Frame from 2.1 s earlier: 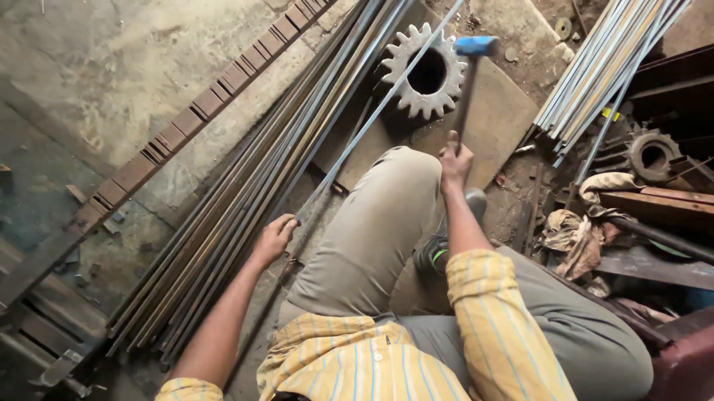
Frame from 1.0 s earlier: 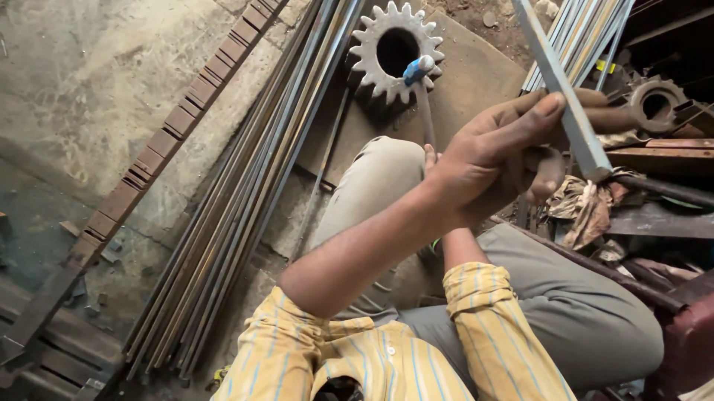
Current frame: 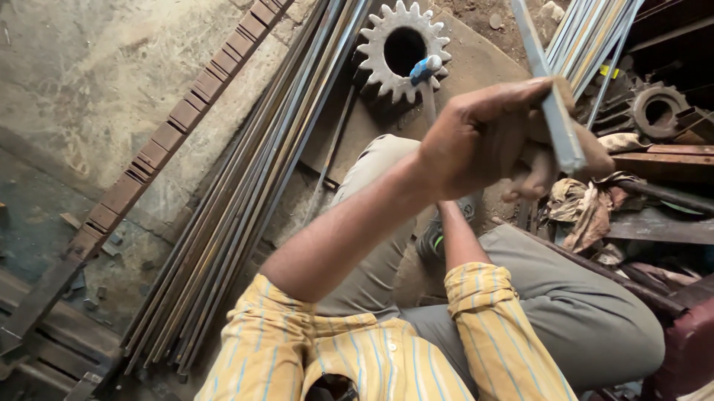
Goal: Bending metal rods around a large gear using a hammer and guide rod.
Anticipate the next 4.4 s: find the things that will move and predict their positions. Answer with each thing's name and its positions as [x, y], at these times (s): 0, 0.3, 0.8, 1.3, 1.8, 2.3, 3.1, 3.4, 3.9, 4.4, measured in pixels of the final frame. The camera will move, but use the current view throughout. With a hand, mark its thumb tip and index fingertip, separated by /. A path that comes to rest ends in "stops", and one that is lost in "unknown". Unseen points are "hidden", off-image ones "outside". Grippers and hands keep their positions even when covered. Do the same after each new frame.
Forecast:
blue-headed hammer: [427, 96] [415, 93] [414, 97] [413, 102] [492, 40] [437, 49] [426, 95] [430, 91] [431, 91] [430, 105]
long square steel rod: [542, 72] [380, 56] [336, 73] [344, 98] [333, 119] [341, 107] [496, 68] [544, 62] [544, 62] [371, 71]
left hand: [524, 81]/[555, 124] [393, 50]/[393, 80] [318, 120]/[310, 144] [281, 223]/[278, 240] [244, 287]/[232, 296] [245, 288]/[234, 296] [494, 102]/[513, 130] [530, 80]/[561, 107] [527, 69]/[567, 124] [329, 166]/[330, 176]
right hand: [415, 151]/[418, 162] [418, 147]/[420, 160] [418, 143]/[416, 164] [420, 144]/[416, 167] [459, 96]/[440, 110] [428, 106]/[421, 132] [426, 149]/[431, 160] [425, 156]/[435, 157] [427, 165]/[444, 153] [433, 146]/[432, 168]

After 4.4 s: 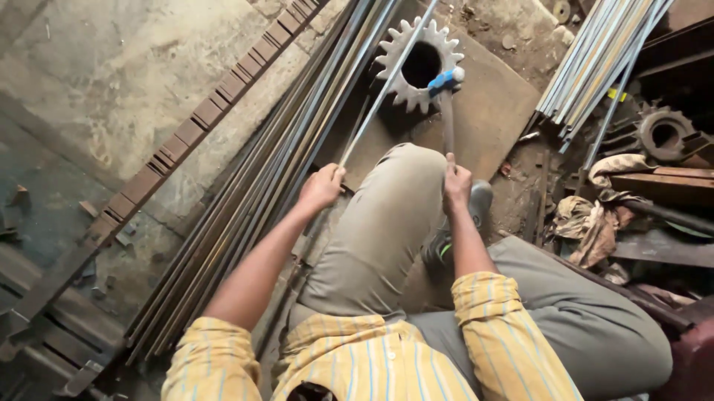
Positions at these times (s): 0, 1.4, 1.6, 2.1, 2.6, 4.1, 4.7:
blue-headed hammer: [447, 111] [445, 80] [439, 115] [442, 110] [442, 111] [440, 117] [456, 80]
long square steel rod: [393, 76] [391, 87] [395, 86] [533, 102] [595, 95] [393, 72] [361, 108]
left hand: [347, 166]/[346, 176] [327, 196]/[329, 207] [340, 195]/[340, 202] [522, 176]/[548, 121] [595, 126]/[631, 124] [336, 158]/[337, 175] [255, 259]/[254, 259]
right hand: [449, 152]/[446, 174] [442, 135]/[442, 156] [445, 156]/[448, 176] [448, 164]/[450, 179] [444, 162]/[451, 172] [440, 161]/[438, 179] [459, 134]/[445, 156]

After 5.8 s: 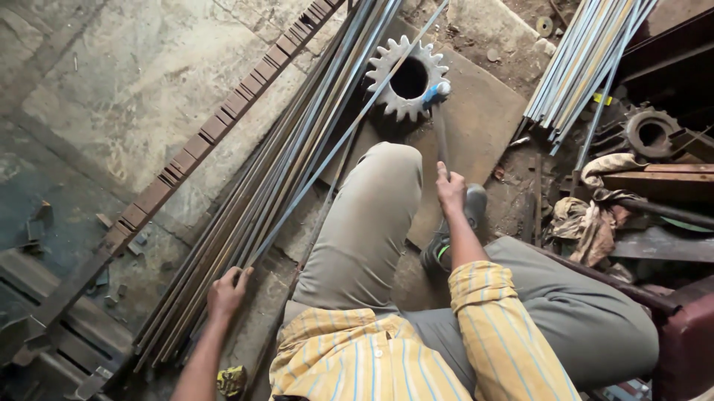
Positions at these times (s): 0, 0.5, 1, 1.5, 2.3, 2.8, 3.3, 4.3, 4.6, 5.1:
blue-headed hammer: [438, 123] [490, 61] [466, 81] [459, 168] [468, 162] stops
long square steel rod: [361, 114] [343, 160] [330, 198] [402, 108] [423, 95] stops
left hand: [249, 270]/[242, 274] [225, 336]/[213, 334] [204, 367]/[206, 355] [274, 253]/[266, 246] [299, 209]/[302, 213] [299, 213]/[302, 215] [299, 212]/[303, 215] [302, 204]/[303, 209] [306, 207]/[307, 214] [304, 211]/[302, 212]
right hand: [440, 162]/[441, 184] [482, 121]/[466, 143] [456, 122]/[459, 141] [438, 196]/[446, 205] [473, 175]/[480, 169] stops

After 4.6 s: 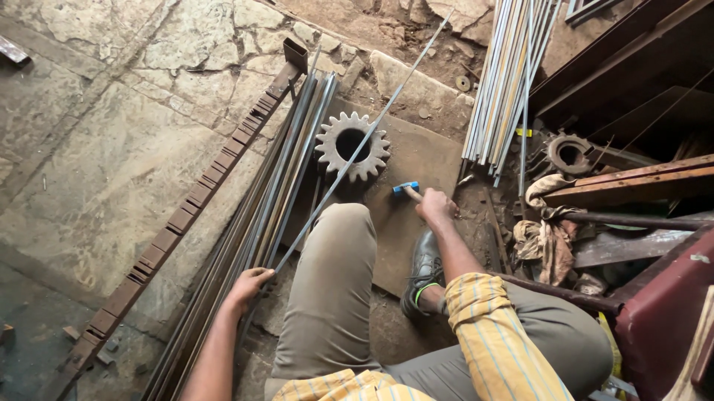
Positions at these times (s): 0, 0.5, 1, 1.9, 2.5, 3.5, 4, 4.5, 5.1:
long square steel rod: [363, 143] [361, 143] [362, 143] [359, 150] [354, 158] stops
left hand: [273, 271]/[276, 277] [271, 274]/[269, 276] [270, 284]/[266, 278] [260, 287]/[257, 280] [248, 306]/[246, 303] stops

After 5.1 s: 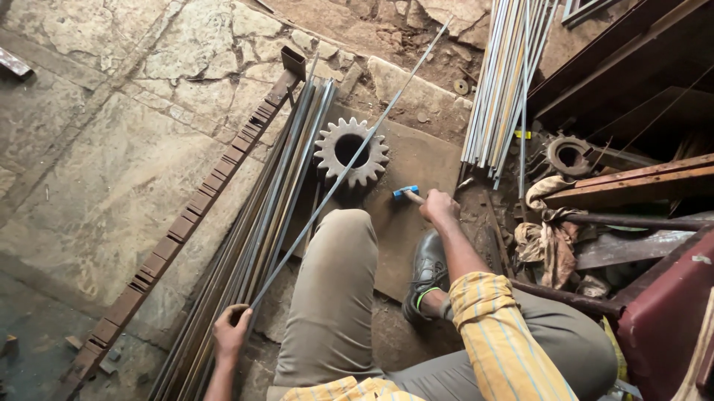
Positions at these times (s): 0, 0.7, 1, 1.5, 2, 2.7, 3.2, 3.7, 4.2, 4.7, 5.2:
long square steel rod: [353, 160] [354, 160] [354, 159] [353, 159] [354, 159] [354, 157] [366, 135] [378, 108] [377, 116] [369, 121] [371, 123]
left hand: [249, 309]/[246, 303] [250, 306]/[247, 304] [254, 308]/[247, 303] [253, 307]/[250, 304] [253, 307]/[254, 305] [252, 301]/[247, 301] [282, 268]/[278, 272] [311, 200]/[304, 205] [301, 213]/[299, 209] [296, 225]/[294, 217] [296, 224]/[295, 221]

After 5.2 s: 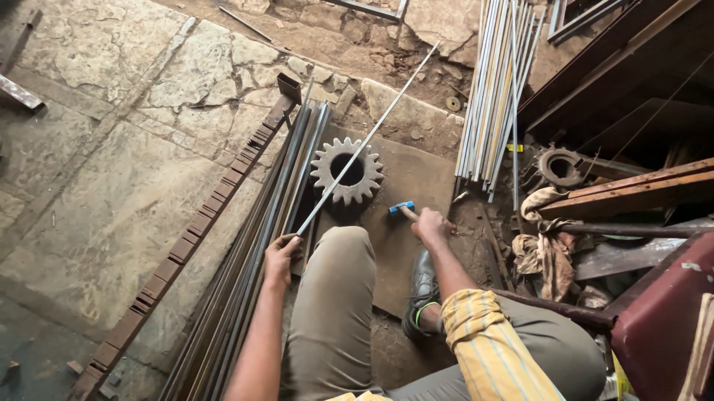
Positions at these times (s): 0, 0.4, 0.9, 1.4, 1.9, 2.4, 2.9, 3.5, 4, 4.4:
blue-headed hammer: [409, 214] [409, 216] [408, 216] [410, 217] [410, 216] [404, 216] [401, 217] [397, 218] [392, 217] [390, 214]
long square steel rod: [368, 138] [367, 141] [366, 140] [365, 140] [373, 126] [371, 126] [370, 131] [459, 113] hidden hidden
left hand: [298, 238]/[297, 235] [295, 240]/[296, 238] [294, 243]/[295, 240] [295, 240]/[295, 238] [304, 230]/[299, 231] [301, 211]/[293, 216] [288, 207]/[277, 212] [441, 158]/[432, 155] [289, 192]/[289, 191] [227, 296]/[203, 288]
right hand: [419, 223]/[422, 219] [417, 224]/[421, 220] [417, 227]/[420, 221] [422, 227]/[424, 221] [421, 228]/[424, 222] [414, 231]/[416, 226] [407, 232]/[411, 226] [404, 229]/[404, 227] [398, 229]/[402, 225] [404, 225]/[405, 216]

